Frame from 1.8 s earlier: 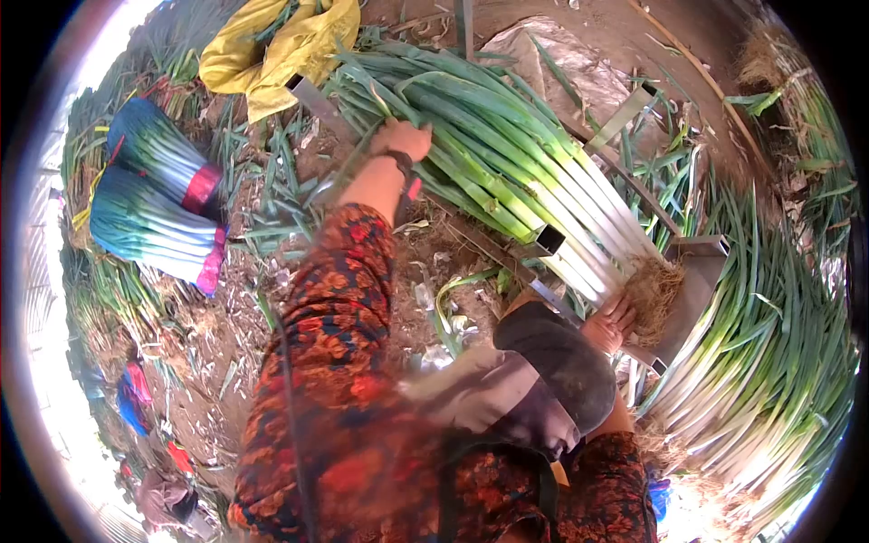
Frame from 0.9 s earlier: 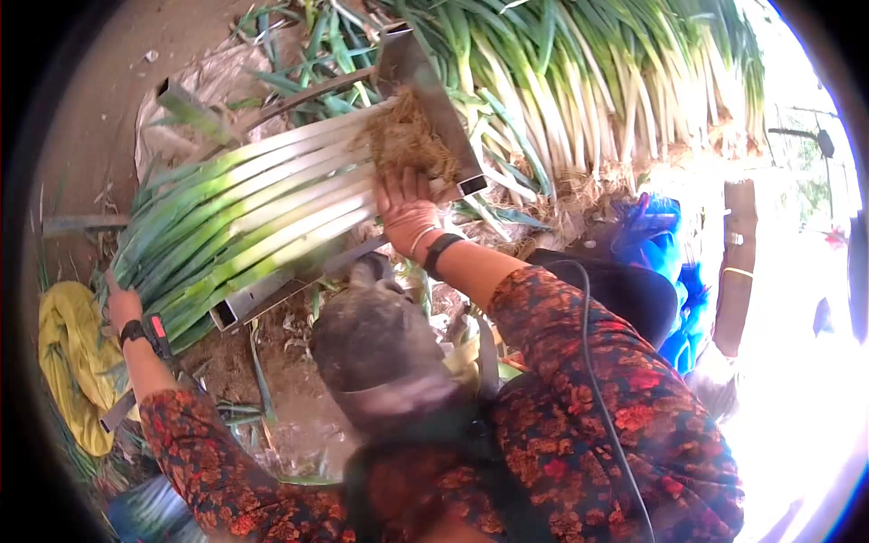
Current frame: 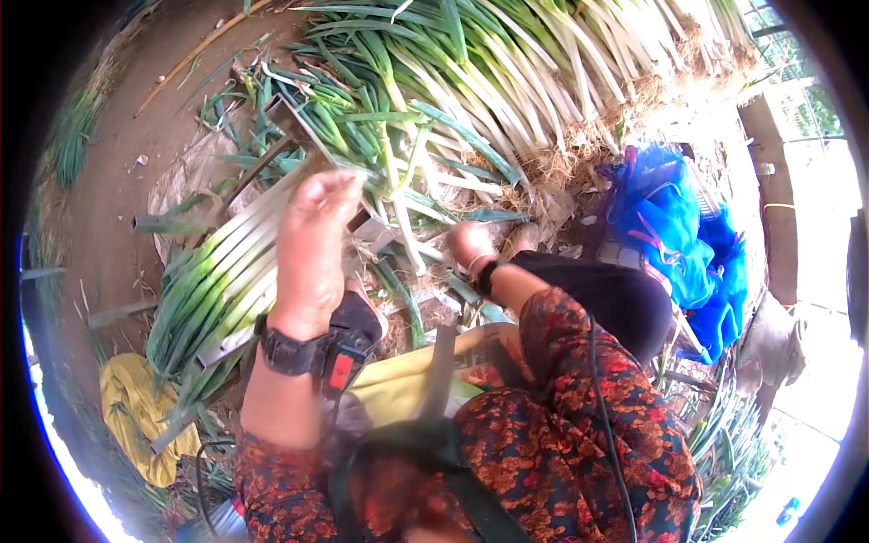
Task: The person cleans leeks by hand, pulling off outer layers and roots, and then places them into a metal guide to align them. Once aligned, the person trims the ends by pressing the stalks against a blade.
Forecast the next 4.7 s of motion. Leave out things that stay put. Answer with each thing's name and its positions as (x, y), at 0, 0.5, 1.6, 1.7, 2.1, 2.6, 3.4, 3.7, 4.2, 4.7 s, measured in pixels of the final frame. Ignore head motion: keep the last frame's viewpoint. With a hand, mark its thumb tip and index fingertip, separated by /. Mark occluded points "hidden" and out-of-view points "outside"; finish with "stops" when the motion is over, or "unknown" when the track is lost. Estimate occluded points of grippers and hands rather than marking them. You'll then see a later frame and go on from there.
bunch of leeks: hidden (481, 75) (461, 168) (477, 191) (539, 272) (494, 242) (477, 241) (467, 243) (292, 218) (199, 287)
left hand: (353, 183)/(359, 176) (379, 163)/(385, 162) (438, 157)/(454, 189) (448, 158)/(472, 192) (547, 217)/(560, 213) (424, 164)/(487, 164) (442, 160)/(462, 164) (422, 155)/(437, 162) (166, 214)/(194, 189) (166, 326)/(179, 328)
right hand: (454, 242)/(455, 240) (505, 136)/(533, 122) (510, 279)/(507, 279) (510, 338)/(512, 330) (573, 459)/(595, 406) (594, 375)/(582, 372) (554, 385)/(560, 373) (565, 417)/(571, 392) (498, 368)/(501, 342) (290, 224)/(278, 204)

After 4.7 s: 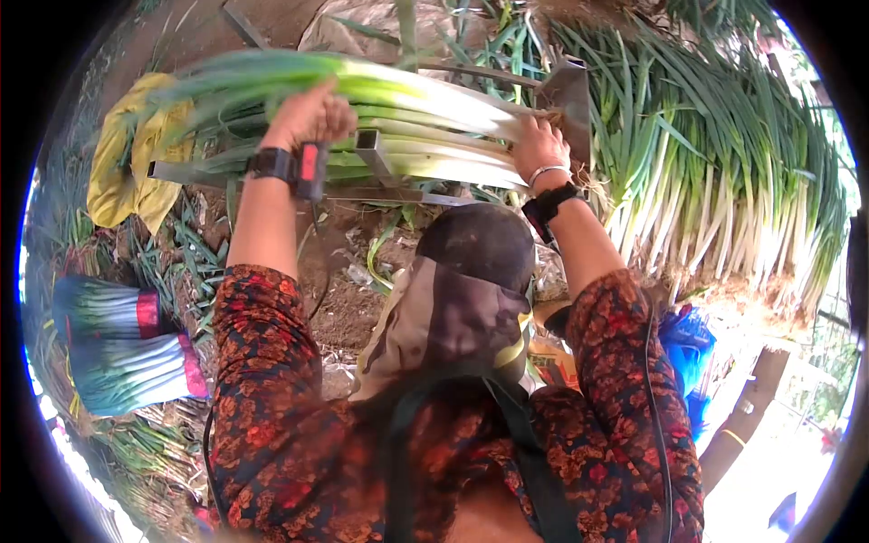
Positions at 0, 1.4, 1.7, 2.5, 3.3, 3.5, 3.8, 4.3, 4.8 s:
bunch of leeks: (387, 92) (380, 124) (380, 124) hidden hidden hidden hidden hidden hidden
bunch of leeks: hidden hidden hidden hidden (629, 198) (667, 204) (704, 244) (656, 252) (613, 183)
left hand: (339, 81)/(343, 96) (229, 96)/(210, 112) (233, 90)/(221, 93) (689, 178)/(691, 169) (671, 192)/(669, 189) (676, 200)/(674, 205) (689, 192)/(679, 225) (689, 236)/(684, 237) (664, 163)/(660, 135)

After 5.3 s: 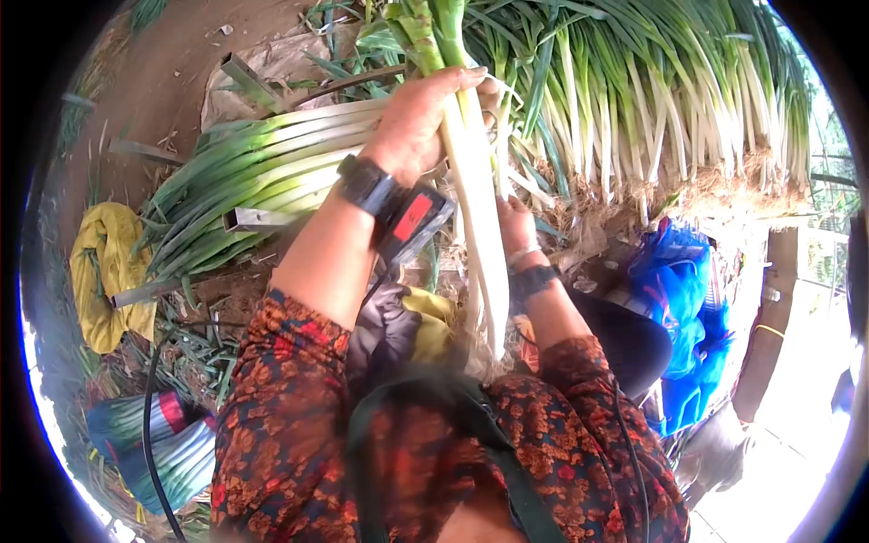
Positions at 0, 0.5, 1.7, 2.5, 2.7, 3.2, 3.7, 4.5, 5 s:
bunch of leeks: (460, 119) (511, 139) hidden (289, 144) (292, 153) (283, 157) (283, 157) hidden hidden
bunch of leeks: hidden hidden hidden hidden hidden hidden hidden (607, 69) (567, 74)
left hand: (477, 75)/(482, 71) (517, 90)/(531, 101) unknown
right hand: (493, 197)/(489, 199) (561, 297)/(529, 290) unknown

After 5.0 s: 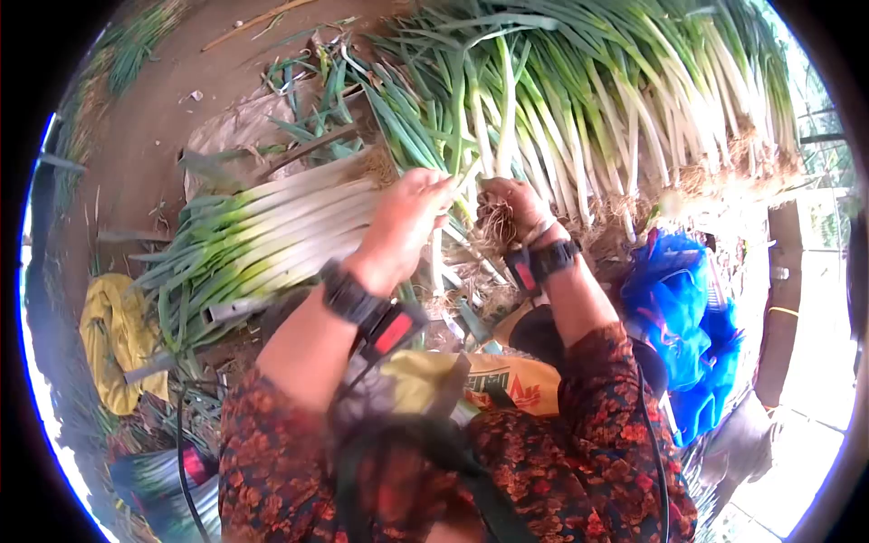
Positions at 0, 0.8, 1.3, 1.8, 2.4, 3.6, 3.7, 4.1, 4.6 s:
bunch of leeks: (500, 115) (489, 295) (169, 190) (236, 215) (239, 214) (263, 203) stops
bunch of leeks: hidden hidden hidden hidden hidden hidden hidden (563, 135) (541, 136)
left hand: (451, 181)/(460, 186) (526, 221)/(519, 220) (84, 227)/(96, 199) (218, 221)/(212, 207) (241, 218)/(239, 216) (305, 242)/(319, 191) (436, 249)/(440, 225) (475, 223)/(479, 211) (487, 214)/(488, 206)
right hand: (489, 182)/(483, 187) (495, 465)/(492, 444) (324, 213)/(333, 182) (338, 167)/(343, 160) (307, 201)/(327, 170) (342, 280)/(339, 264) (395, 278)/(395, 272) (577, 191)/(586, 189) (541, 198)/(551, 197)

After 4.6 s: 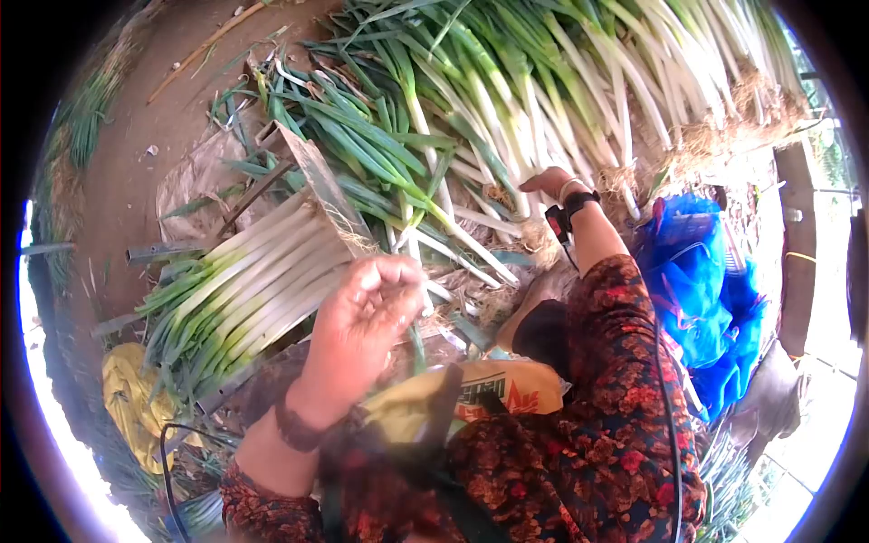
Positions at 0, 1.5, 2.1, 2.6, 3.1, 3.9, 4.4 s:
bunch of leeks: (509, 115) (564, 472) (359, 490) (106, 338) (209, 254) (217, 252) (213, 246)
left hand: (418, 299)/(419, 285) (592, 441)/(596, 415) (334, 532)/(298, 461) (78, 431)/(73, 403) (187, 276)/(181, 273) (197, 271)/(185, 259) (176, 283)/(164, 268)
right hand: (523, 189)/(535, 184) (568, 526)/(582, 500) outside/(521, 490) (238, 362)/(216, 323) (288, 186)/(287, 174) (285, 186)/(289, 178) (415, 230)/(424, 225)

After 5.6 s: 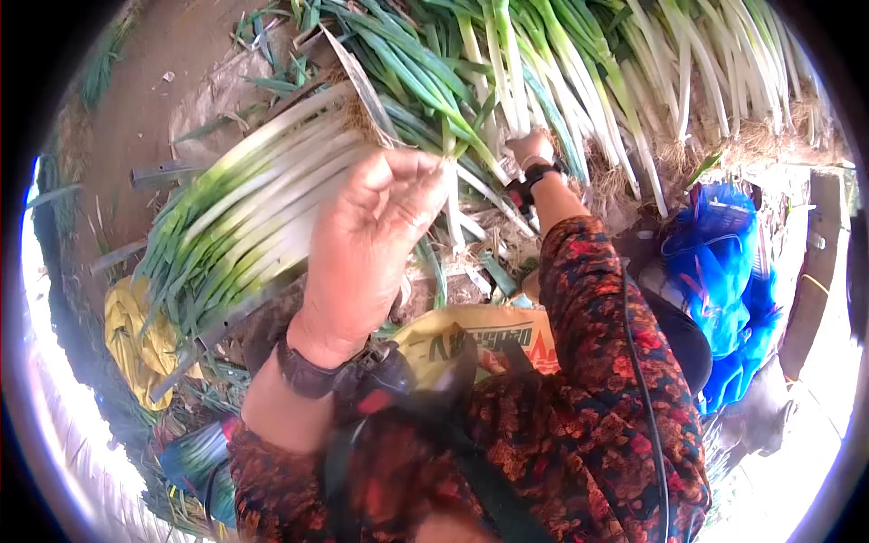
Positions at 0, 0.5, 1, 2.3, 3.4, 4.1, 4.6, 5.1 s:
bunch of leeks: (502, 61) (506, 117) (537, 121) (235, 181) (260, 174) (251, 173) stops
left hand: (439, 182)/(443, 171) (420, 163)/(423, 153) (493, 143)/(507, 149) (188, 239)/(165, 226) (217, 217)/(207, 203) (177, 270)/(173, 273) (79, 308)/(70, 281) (456, 232)/(459, 214)
right hand: (508, 141)/(526, 137) (516, 229)/(529, 223) (535, 355)/(525, 340) (271, 150)/(265, 142) (311, 122)/(317, 118) (305, 130)/(308, 121) (267, 210)/(258, 195) (571, 186)/(572, 193)

